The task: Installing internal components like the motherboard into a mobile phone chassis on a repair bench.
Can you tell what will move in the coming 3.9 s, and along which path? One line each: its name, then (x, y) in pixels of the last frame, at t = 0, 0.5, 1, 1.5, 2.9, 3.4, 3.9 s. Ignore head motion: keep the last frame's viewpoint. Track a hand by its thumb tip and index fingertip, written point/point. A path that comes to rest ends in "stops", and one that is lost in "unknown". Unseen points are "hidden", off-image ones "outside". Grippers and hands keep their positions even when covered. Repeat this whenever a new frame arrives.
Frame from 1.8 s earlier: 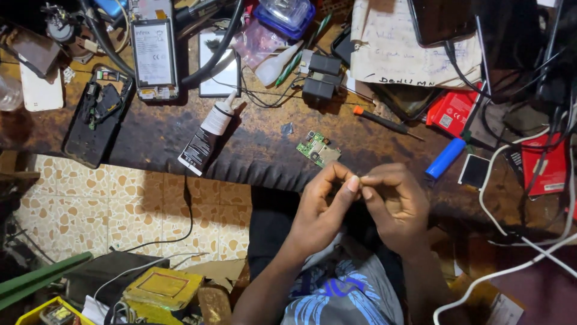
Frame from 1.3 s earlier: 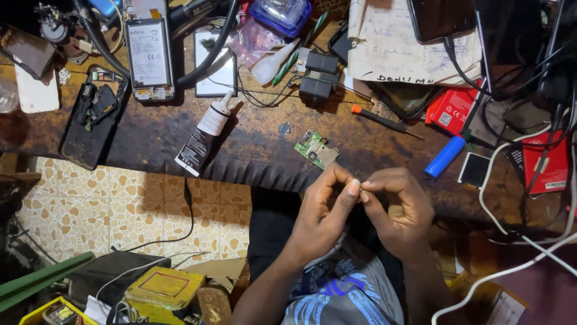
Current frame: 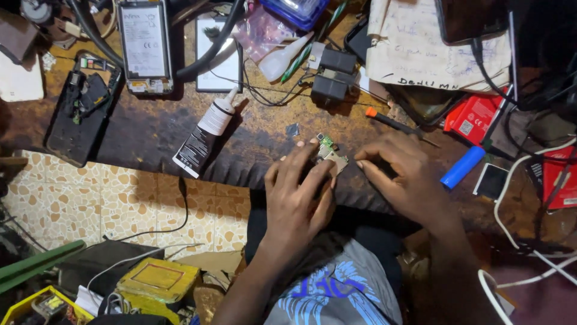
small green circuit board: (330, 154) (330, 151) (329, 153) (329, 153) (329, 159) (324, 166) (324, 166)
left hand: (333, 178)/(333, 162) (332, 175)/(337, 164) (332, 176)/(337, 165) (330, 177)/(340, 165) (323, 191)/(343, 174) (326, 208)/(325, 185) (375, 308)/(382, 293)
right hand: (359, 160)/(358, 156) (349, 158)/(351, 159) (351, 163)/(351, 159) (352, 161)/(353, 157) outside outside unknown

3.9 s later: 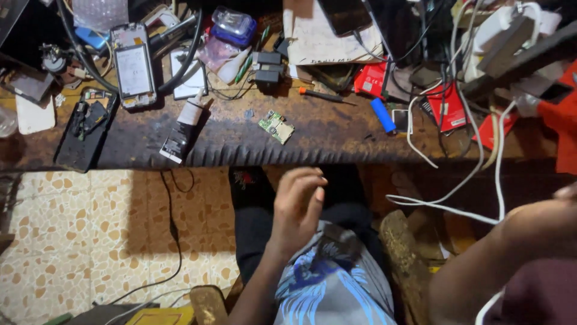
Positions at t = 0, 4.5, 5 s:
left hand: (319, 189)/(325, 182) outside (190, 238)/(187, 227)

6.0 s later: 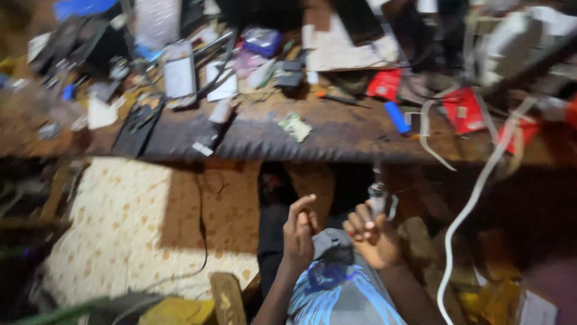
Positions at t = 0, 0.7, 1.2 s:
white-handled soldering iron: (377, 195) (340, 200) (343, 205)
left hand: (302, 214)/(313, 199) (281, 227)/(285, 246) (341, 222)/(343, 207)
right hand: (382, 217)/(368, 207) (349, 219)/(337, 210) (359, 219)/(347, 206)

